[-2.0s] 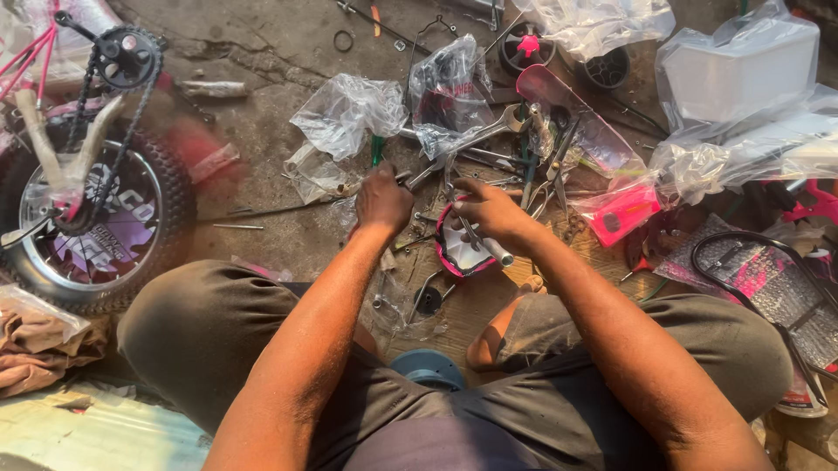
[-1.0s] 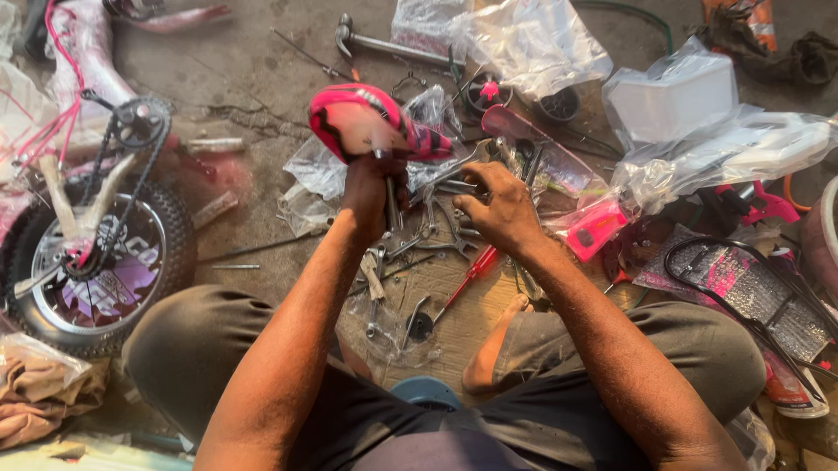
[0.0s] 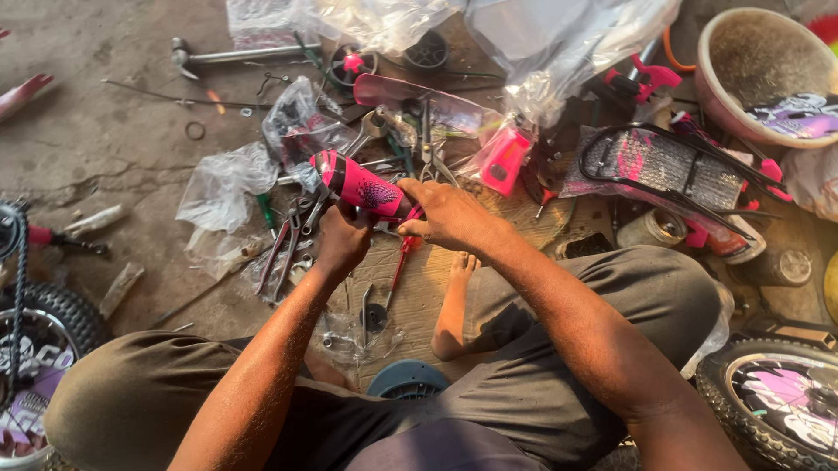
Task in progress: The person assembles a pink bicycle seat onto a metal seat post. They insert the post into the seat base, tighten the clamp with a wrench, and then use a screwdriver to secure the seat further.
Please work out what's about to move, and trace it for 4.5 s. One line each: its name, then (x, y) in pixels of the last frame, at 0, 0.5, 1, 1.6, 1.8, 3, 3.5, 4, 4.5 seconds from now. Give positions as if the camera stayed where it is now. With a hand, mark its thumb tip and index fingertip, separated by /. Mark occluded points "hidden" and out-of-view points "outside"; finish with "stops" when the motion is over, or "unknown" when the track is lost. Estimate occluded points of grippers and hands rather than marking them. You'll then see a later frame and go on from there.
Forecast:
pink bicycle seat with metal post: (365, 187) (357, 205) (352, 206) (337, 217) (351, 261) stops
white seat backrest in clear plastic bag: (596, 46) (596, 46) (620, 46) outside outside (288, 295) (323, 280) (313, 272) (322, 264)
left hand: (378, 210)/(373, 212) (364, 232)/(349, 218) (347, 214)/(330, 201) (311, 199)/(296, 184) (286, 163)/(264, 142) (312, 233)/(295, 199) (307, 194)/(313, 203) (298, 188)/(298, 198) (286, 178)/(298, 189)
right hand: (405, 232)/(399, 182) (442, 213)/(447, 188) (536, 133)/(560, 127) outside/(629, 2) outside (352, 193)/(341, 193) (352, 180)/(341, 180) (341, 181)/(328, 170) (343, 175)/(343, 185)

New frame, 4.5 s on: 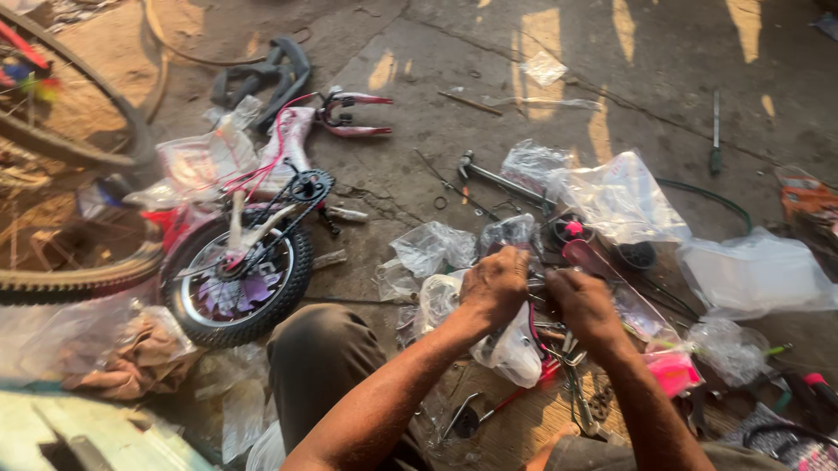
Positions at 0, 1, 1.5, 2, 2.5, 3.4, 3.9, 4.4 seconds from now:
white seat backrest in clear plastic bag: (484, 327) (485, 316) (478, 314) (483, 311) (483, 313) (487, 318) (489, 315) (472, 293)
left hand: (525, 253)/(518, 265) (528, 249)/(511, 261) (532, 253)/(517, 267) (532, 254)/(514, 267) (532, 255)/(514, 270) (539, 272)/(525, 273) (548, 325)/(546, 290) (512, 330)/(518, 309)
right hand: (553, 277)/(545, 284) (548, 271)/(544, 262) (558, 276)/(540, 277) (562, 283)/(555, 273) (556, 286)/(551, 278) (553, 283)/(538, 278) (552, 286)/(542, 270) (547, 274)/(539, 263)

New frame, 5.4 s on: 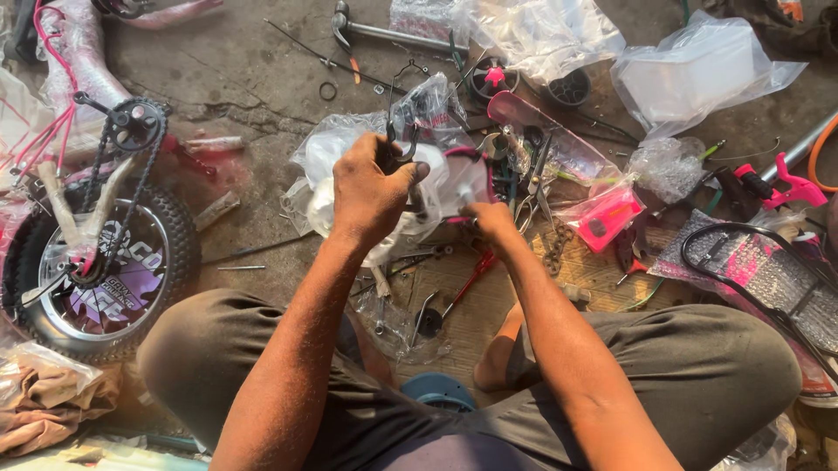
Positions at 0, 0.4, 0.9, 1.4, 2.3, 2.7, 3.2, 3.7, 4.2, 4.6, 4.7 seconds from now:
pink bicycle seat with metal post: (461, 186) (461, 186) (461, 186) (486, 149) (508, 213) (535, 188) (553, 214) (537, 153) (523, 143) (437, 60) (404, 51)
white seat backrest in clear plastic bag: (367, 194) (387, 170) (382, 167) (371, 166) (384, 203) (436, 215) (425, 181) (505, 26) outside outside outside
left hand: (423, 163)/(394, 155) (450, 176)/(428, 168) (454, 177)/(433, 173) (429, 163)/(412, 156) (460, 206)/(454, 165) (468, 195)/(456, 171) (484, 214)/(471, 169) (413, 198)/(499, 221) (458, 167)/(464, 171) (414, 104)/(414, 91) (396, 98)/(396, 88)
right hand: (464, 206)/(462, 214) (498, 191)/(479, 213) (458, 255)/(461, 244) (503, 185)/(527, 174) (555, 178)/(550, 125) (534, 135)/(533, 108) (504, 151)/(505, 147) (532, 138)/(535, 102) (547, 147)/(566, 104) (503, 120)/(519, 49) (495, 111)/(498, 61)

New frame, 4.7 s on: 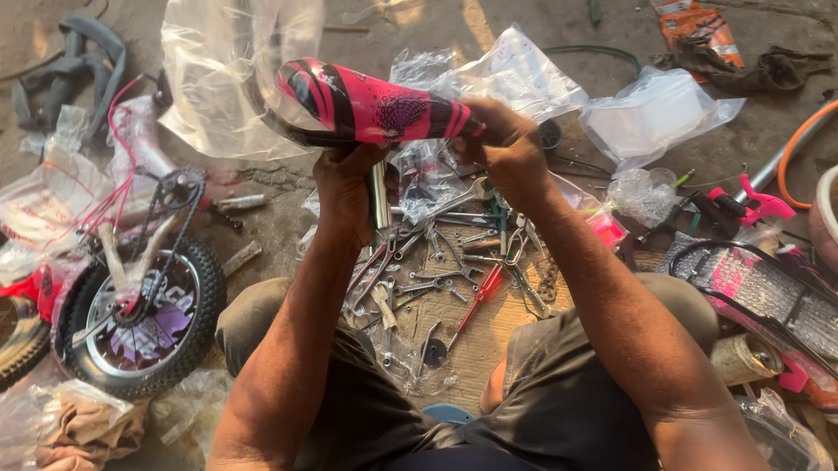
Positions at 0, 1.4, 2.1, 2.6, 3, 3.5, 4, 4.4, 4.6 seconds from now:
pink bicycle seat with metal post: (373, 107) (344, 136) (275, 118) (342, 134) (312, 119) (337, 129) (359, 130) (360, 131) (361, 157)
white seat backrest in clear plastic bag: (242, 65) (310, 40) (313, 33) outside (232, 21) (263, 7) outside (270, 1) (263, 25)
red-handled groove-joint pliers: (371, 271) (407, 273) (424, 237) (432, 226) (436, 209) (392, 269) (397, 264) (397, 263) (399, 272)
left hand: (384, 145)/(385, 139) (379, 198)/(379, 196) (368, 194)/(352, 183) (369, 184)/(366, 182) (364, 164)/(370, 167) (365, 164)/(384, 159) (374, 160)/(398, 160) (381, 168)/(398, 173) (386, 172)/(412, 181)
right hand: (464, 154)/(464, 117) (401, 280)/(401, 272) (432, 256)/(430, 235) (434, 215)/(426, 216) (439, 231)/(434, 217) (404, 341)/(372, 292) (399, 337)/(372, 258) (408, 292)/(370, 264) (428, 277)/(382, 284)

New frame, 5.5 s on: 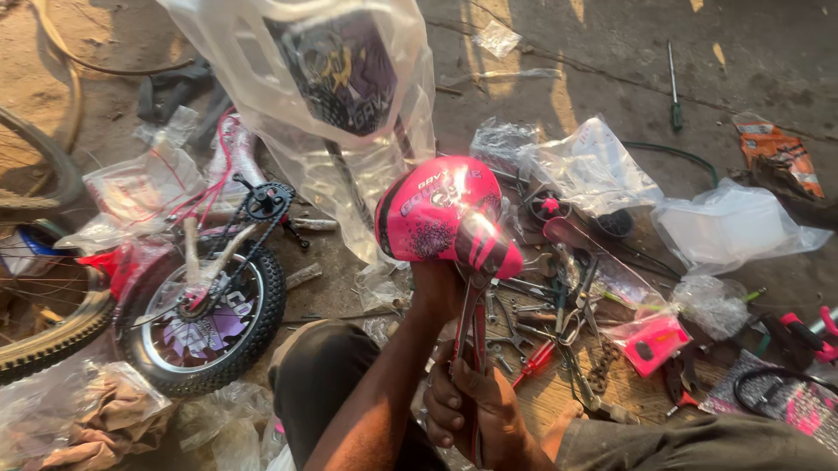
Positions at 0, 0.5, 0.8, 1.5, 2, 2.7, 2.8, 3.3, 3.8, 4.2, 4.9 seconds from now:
pink bicycle seat with metal post: (443, 216) (478, 213) (483, 227) (506, 246) (503, 251) (498, 252) (499, 250) (487, 244) (493, 217) (506, 223) (492, 238)
white seat backrest in clear plastic bag: (330, 85) (422, 100) (433, 148) (497, 146) (479, 152) (479, 152) (480, 148) (446, 144) (437, 119) (454, 124) (433, 150)
red-handled groove-joint pliers: (471, 334) (486, 332) (488, 344) (512, 322) (514, 322) (508, 323) (508, 323) (502, 325) (498, 333) (496, 327) (577, 293)
left hand: (429, 221)/(464, 221) (470, 222)/(514, 240) (487, 234)/(516, 255) (504, 242)/(538, 265) (503, 251)/(536, 271) (499, 247)/(525, 268) (496, 249)/(524, 266) (483, 247)/(510, 257) (506, 234)/(523, 231) (494, 228)/(542, 244) (496, 241)/(521, 260)
right hand: (467, 355)/(441, 351) (468, 365)/(450, 338) (469, 374)/(461, 350) (522, 359)/(511, 338) (531, 352)/(520, 333) (525, 346)/(522, 333) (527, 347)/(525, 340) (480, 356)/(463, 344) (493, 404)/(464, 330) (489, 386)/(470, 314) (520, 318)/(543, 300)

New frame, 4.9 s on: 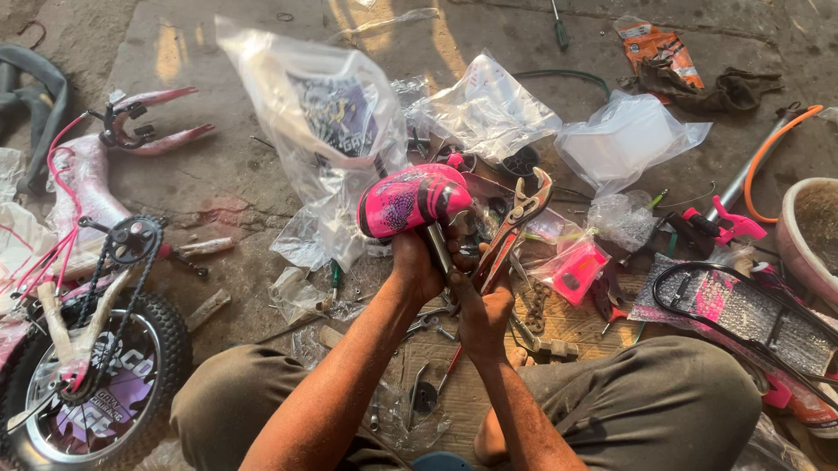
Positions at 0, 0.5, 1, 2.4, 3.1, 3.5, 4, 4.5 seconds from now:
pink bicycle seat with metal post: (412, 200) (409, 206) (392, 271) (411, 161) (416, 171) (416, 175) (421, 184) (412, 182)
white seat backrest in clear plastic bag: (325, 120) (269, 127) (291, 256) (321, 16) (312, 48) stops
red-handled groove-joint pliers: (507, 235) (503, 253) (462, 298) (454, 304) (434, 297) (431, 303) (433, 311) (421, 315)
left hand: (418, 202)/(447, 216) (406, 212)/(434, 212) (398, 272)/(408, 269) (402, 196)/(428, 191) (390, 194)/(429, 187) (404, 197)/(426, 187) (411, 201)/(430, 191) (411, 199)/(428, 189)
right hand: (456, 275)/(478, 250) (464, 280)/(472, 266) (435, 314)/(444, 314) (455, 385)/(436, 313) (449, 380)/(411, 290) (442, 356)/(401, 304) (432, 353)/(402, 350) (409, 362)/(384, 307)

